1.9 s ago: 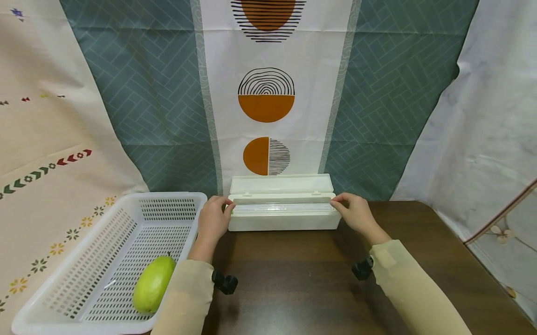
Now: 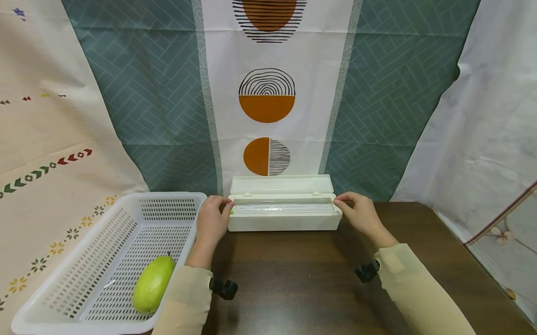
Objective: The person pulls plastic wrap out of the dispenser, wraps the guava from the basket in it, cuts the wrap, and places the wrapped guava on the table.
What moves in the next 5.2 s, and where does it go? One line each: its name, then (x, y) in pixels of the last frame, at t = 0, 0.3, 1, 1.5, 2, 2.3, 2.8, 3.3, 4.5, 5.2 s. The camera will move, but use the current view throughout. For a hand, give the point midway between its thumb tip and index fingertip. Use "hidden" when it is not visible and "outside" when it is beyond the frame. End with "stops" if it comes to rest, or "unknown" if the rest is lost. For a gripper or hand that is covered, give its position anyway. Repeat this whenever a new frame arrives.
left hand: (229, 203) (229, 203) (229, 203) (228, 203) (225, 199) (226, 202) (236, 216) (241, 227) stops

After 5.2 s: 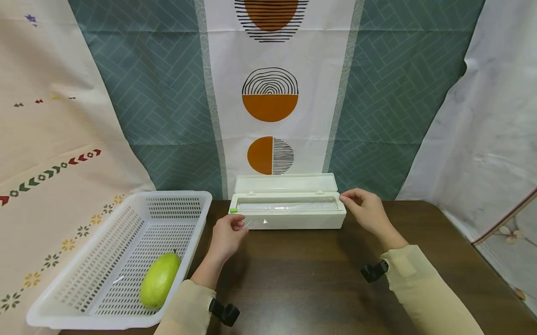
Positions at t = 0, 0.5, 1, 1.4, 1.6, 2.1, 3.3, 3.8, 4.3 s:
clear plastic wrap sheet: (291, 209) (289, 206) (288, 204) (288, 202) (288, 201) (289, 200) (289, 195) stops
left hand: (243, 225) (237, 211) (236, 210) (234, 202) (233, 200) (233, 197) (234, 185) (234, 182) (232, 181)
right hand: (339, 199) (339, 199) (339, 198) (340, 197) (341, 197) (341, 197) (345, 192) (346, 189) (348, 187)

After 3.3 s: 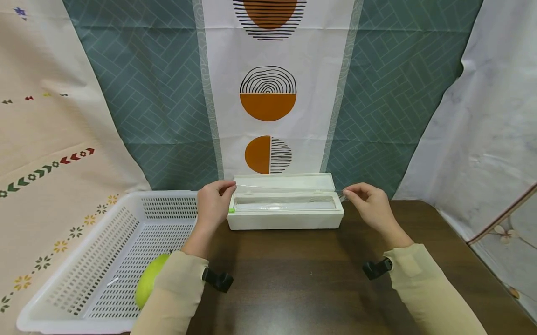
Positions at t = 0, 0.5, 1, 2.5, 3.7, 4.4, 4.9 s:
right hand: (344, 192) (345, 189) (346, 187) (347, 184) (349, 182) stops

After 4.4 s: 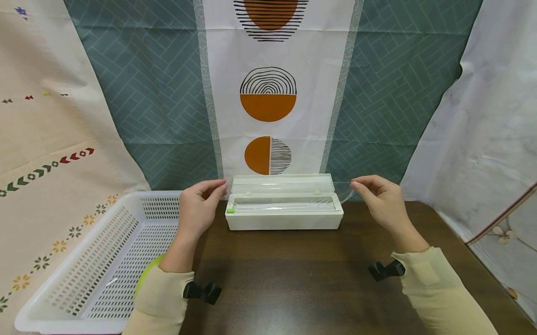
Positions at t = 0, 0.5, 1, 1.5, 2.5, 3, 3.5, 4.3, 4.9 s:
clear plastic wrap sheet: (289, 193) (289, 191) (290, 191) (290, 190) (291, 190) (291, 195) (290, 207) (290, 222) (290, 232)
left hand: (222, 184) (223, 182) (224, 179) (225, 177) (224, 176) (223, 186) (225, 199) (231, 217) (236, 237)
right hand: (351, 184) (353, 183) (355, 183) (356, 183) (359, 182) (359, 187) (356, 198) (351, 214) (349, 230)

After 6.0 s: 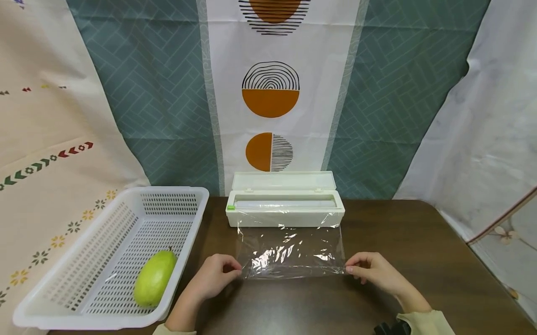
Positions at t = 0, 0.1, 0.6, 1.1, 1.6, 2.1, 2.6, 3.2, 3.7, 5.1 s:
left hand: (239, 274) (238, 277) (235, 292) (236, 288) (237, 262) (228, 254) (213, 250) (199, 249) (188, 250) (158, 257)
right hand: (345, 271) (346, 276) (351, 293) stops

